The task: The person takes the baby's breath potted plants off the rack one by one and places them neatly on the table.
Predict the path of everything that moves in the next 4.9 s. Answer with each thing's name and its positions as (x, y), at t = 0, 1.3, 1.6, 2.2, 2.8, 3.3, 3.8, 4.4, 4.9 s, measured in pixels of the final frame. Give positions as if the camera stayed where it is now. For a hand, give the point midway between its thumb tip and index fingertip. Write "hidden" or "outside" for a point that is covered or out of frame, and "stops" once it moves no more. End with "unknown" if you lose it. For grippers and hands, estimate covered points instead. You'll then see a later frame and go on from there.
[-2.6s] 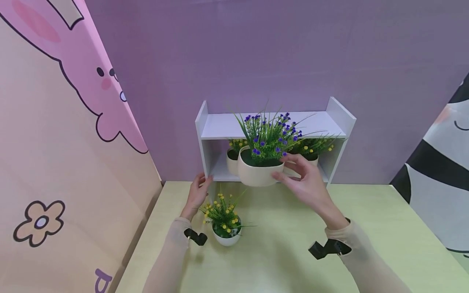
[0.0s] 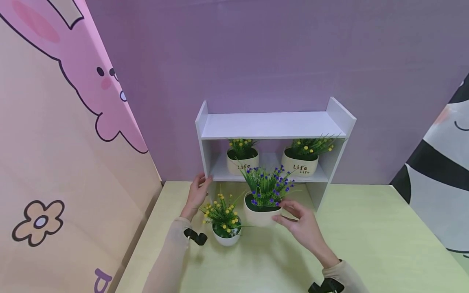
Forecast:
purple-flowered plant in cream oval pot: (263, 201) (262, 216) (261, 219) (260, 223) stops
right hand: (283, 208) (280, 223) (279, 225) (278, 230) (277, 232) (279, 230) (283, 222) (290, 209) (287, 192)

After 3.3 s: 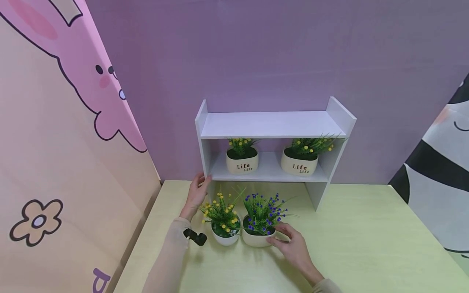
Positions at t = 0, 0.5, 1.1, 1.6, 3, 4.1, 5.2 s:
right hand: (278, 230) (283, 222) (290, 209) (287, 192) (274, 167) (265, 156) (259, 160)

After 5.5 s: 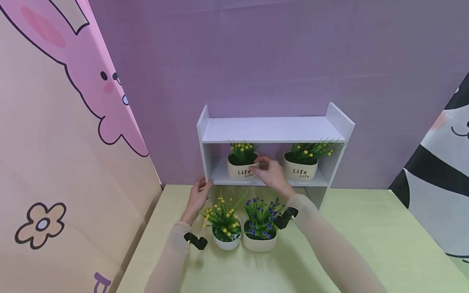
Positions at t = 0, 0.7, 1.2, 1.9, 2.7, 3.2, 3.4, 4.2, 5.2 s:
yellow-flowered plant in oval 'Life' pot: (243, 160) (246, 164) (250, 167) (255, 169) (263, 173) (273, 174) (278, 177) (300, 187) (320, 203)
right hand: (260, 165) (264, 170) (268, 173) (274, 177) (282, 181) (293, 183) (298, 185) (319, 198) (337, 214)

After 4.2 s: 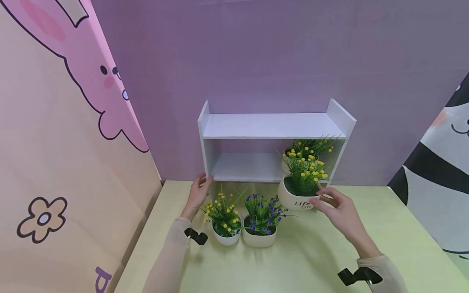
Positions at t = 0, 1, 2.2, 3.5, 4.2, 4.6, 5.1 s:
yellow-flowered plant in oval 'Life' pot: (300, 184) (320, 199) (303, 223) (299, 226) stops
right hand: (319, 195) (336, 211) (319, 232) (316, 234) (325, 220) (333, 210) (338, 194)

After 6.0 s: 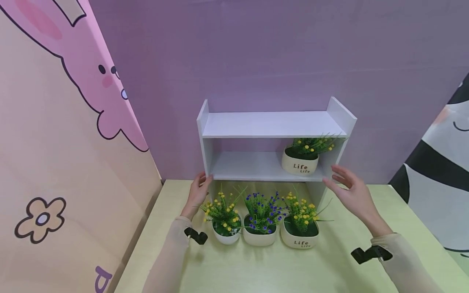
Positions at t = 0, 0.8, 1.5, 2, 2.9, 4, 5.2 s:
yellow-flowered plant in oval 'Life' pot: (302, 154) (302, 154) (302, 154) (302, 155) (303, 157) (309, 162) (322, 171)
right hand: (333, 172) (324, 165) (318, 162) (316, 163) (317, 164) (323, 168) (337, 180)

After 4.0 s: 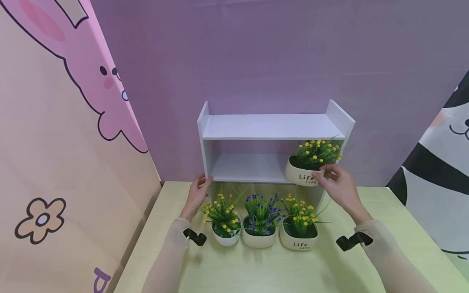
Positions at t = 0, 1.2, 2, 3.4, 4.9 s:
yellow-flowered plant in oval 'Life' pot: (308, 164) (321, 173) (334, 181) (347, 205) (341, 228)
right hand: (322, 170) (336, 181) (349, 191) (360, 215) (354, 235)

